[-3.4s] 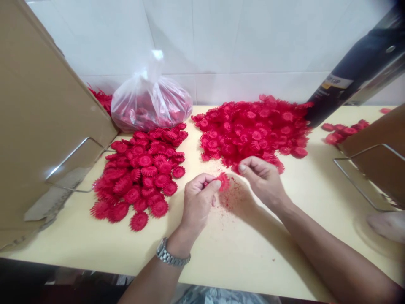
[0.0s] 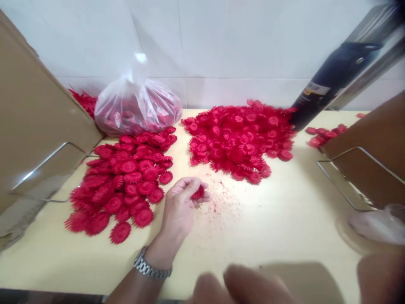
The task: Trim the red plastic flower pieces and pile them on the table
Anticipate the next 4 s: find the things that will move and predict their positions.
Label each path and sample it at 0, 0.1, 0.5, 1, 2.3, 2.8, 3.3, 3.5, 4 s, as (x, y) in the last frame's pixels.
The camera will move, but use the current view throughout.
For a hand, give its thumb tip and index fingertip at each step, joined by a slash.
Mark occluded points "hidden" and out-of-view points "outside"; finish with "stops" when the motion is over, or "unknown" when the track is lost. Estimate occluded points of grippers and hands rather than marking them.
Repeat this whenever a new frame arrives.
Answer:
red plastic flower stack: (198, 193) (201, 193) (204, 191) (211, 190) (207, 188) (206, 186) (208, 193) (206, 199) (203, 193)
left hand: (204, 181)/(202, 183) (203, 180)/(201, 183) (207, 184)/(213, 183) (211, 189)/(213, 180) (208, 189)/(211, 180) (210, 188)/(211, 175) (206, 185)/(205, 186) (206, 186)/(203, 192) (198, 179)/(197, 196)

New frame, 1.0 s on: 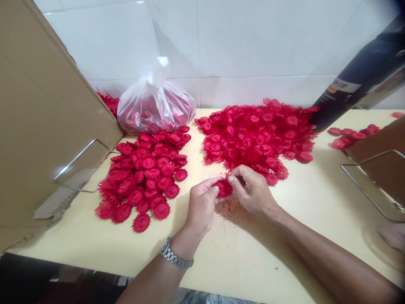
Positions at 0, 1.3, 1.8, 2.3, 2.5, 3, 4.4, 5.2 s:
red plastic flower stack: (223, 187) (220, 186) (219, 184) (221, 190) (220, 196) (216, 190) (216, 194) (220, 187)
left hand: (224, 187)/(226, 178) (221, 187)/(225, 178) (223, 186)/(224, 173) (219, 182)/(218, 183) (219, 183)/(217, 189) (212, 177)/(210, 192) (215, 177)/(215, 193) (223, 183)/(223, 185)
right hand: (233, 176)/(234, 183) (225, 175)/(224, 177) (223, 183)/(221, 184) (222, 183)/(226, 188) (223, 189)/(228, 194) (213, 192)/(217, 186) (216, 189)/(218, 191) (281, 132)/(275, 125)

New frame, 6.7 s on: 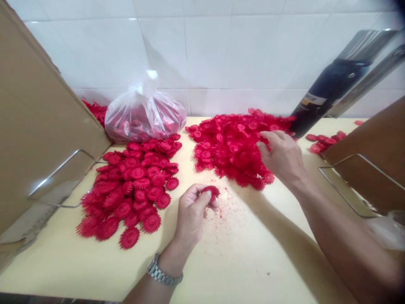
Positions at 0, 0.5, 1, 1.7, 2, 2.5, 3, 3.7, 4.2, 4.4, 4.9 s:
red plastic flower stack: (211, 193) (211, 203) (217, 196) (215, 197) (211, 202) (217, 193) (215, 196) (212, 198) (220, 195) (220, 192) (217, 195)
left hand: (212, 190)/(212, 194) (210, 188)/(206, 203) (217, 195)/(217, 203) (216, 193)/(213, 198) (210, 188)/(206, 203) (217, 194)/(218, 201) (213, 194)/(213, 196) (211, 190)/(208, 203) (216, 194)/(218, 206) (214, 193)/(216, 205) (216, 194)/(217, 198)
right hand: (261, 143)/(257, 137) (212, 199)/(214, 200) (222, 192)/(222, 198) (266, 153)/(264, 143) (223, 189)/(225, 194) (220, 192)/(224, 198) (272, 149)/(272, 151) (217, 196)/(218, 199) (224, 190)/(226, 196) (225, 184)/(229, 191) (270, 152)/(266, 147)

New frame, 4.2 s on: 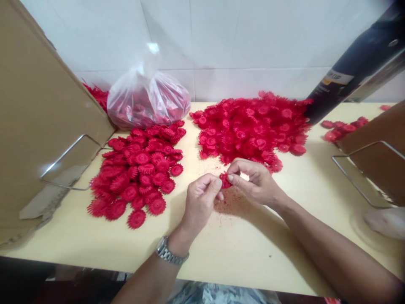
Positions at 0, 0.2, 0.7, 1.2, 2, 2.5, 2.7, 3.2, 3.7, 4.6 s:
red plastic flower stack: (225, 181) (225, 178) (221, 181) (218, 179) (213, 184) (221, 184) (223, 179) (220, 176) (223, 178) (219, 175)
left hand: (221, 180)/(222, 192) (218, 178)/(220, 191) (220, 180)/(222, 184) (223, 181)/(221, 183) (215, 176)/(209, 187) (217, 177)/(216, 194) (220, 180)/(219, 191) (212, 177)/(214, 185) (223, 183)/(224, 187) (221, 180)/(219, 186)
right hand: (229, 176)/(231, 182) (230, 170)/(234, 177) (280, 138)/(276, 133) (222, 178)/(225, 183) (224, 174)/(227, 186) (219, 187)/(226, 189) (226, 177)/(230, 183) (270, 140)/(273, 148) (224, 180)/(226, 182) (223, 176)/(223, 173)

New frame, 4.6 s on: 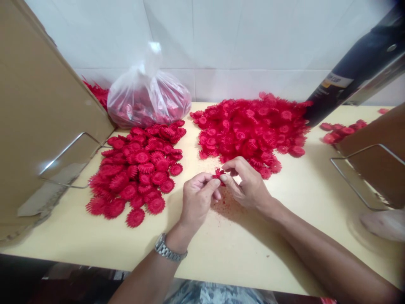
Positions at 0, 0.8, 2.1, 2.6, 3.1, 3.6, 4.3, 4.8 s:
red plastic flower stack: (218, 175) (223, 177) (227, 174) (220, 174) (223, 178) (220, 177) (228, 176) (223, 176)
left hand: (221, 180)/(219, 186) (221, 182)/(221, 192) (219, 177)/(222, 176) (221, 179)/(220, 182) (222, 179)/(219, 183) (212, 177)/(210, 179) (222, 180)/(219, 178) (223, 180)/(220, 183)
right hand: (223, 176)/(223, 173) (230, 171)/(229, 180) (229, 171)/(231, 181) (224, 175)/(221, 164) (227, 174)/(226, 181) (272, 143)/(267, 146) (223, 176)/(226, 182) (222, 175)/(231, 190)

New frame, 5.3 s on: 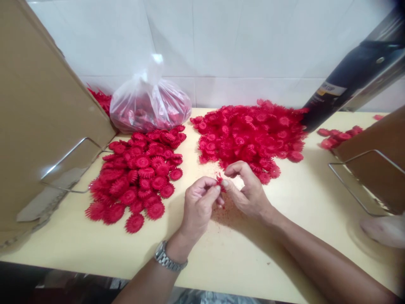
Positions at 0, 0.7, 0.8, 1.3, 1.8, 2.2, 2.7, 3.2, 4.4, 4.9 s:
red plastic flower stack: hidden hidden hidden hidden hidden (118, 186) (130, 192) (123, 196) hidden hidden
left hand: (221, 186)/(220, 190) (217, 184)/(216, 187) (218, 184)/(217, 185) (210, 181)/(211, 181) (217, 187)/(223, 188) (171, 219)/(187, 221) (132, 201)/(137, 199) (118, 201)/(128, 186) (226, 178)/(229, 200) (231, 168)/(238, 155)
right hand: (224, 180)/(227, 177) (228, 177)/(231, 181) (222, 181)/(225, 183) (260, 143)/(258, 132) (221, 157)/(216, 155) (118, 194)/(120, 194) (131, 189)/(129, 197) (135, 199)/(132, 207) (240, 171)/(224, 166) (240, 144)/(216, 150)

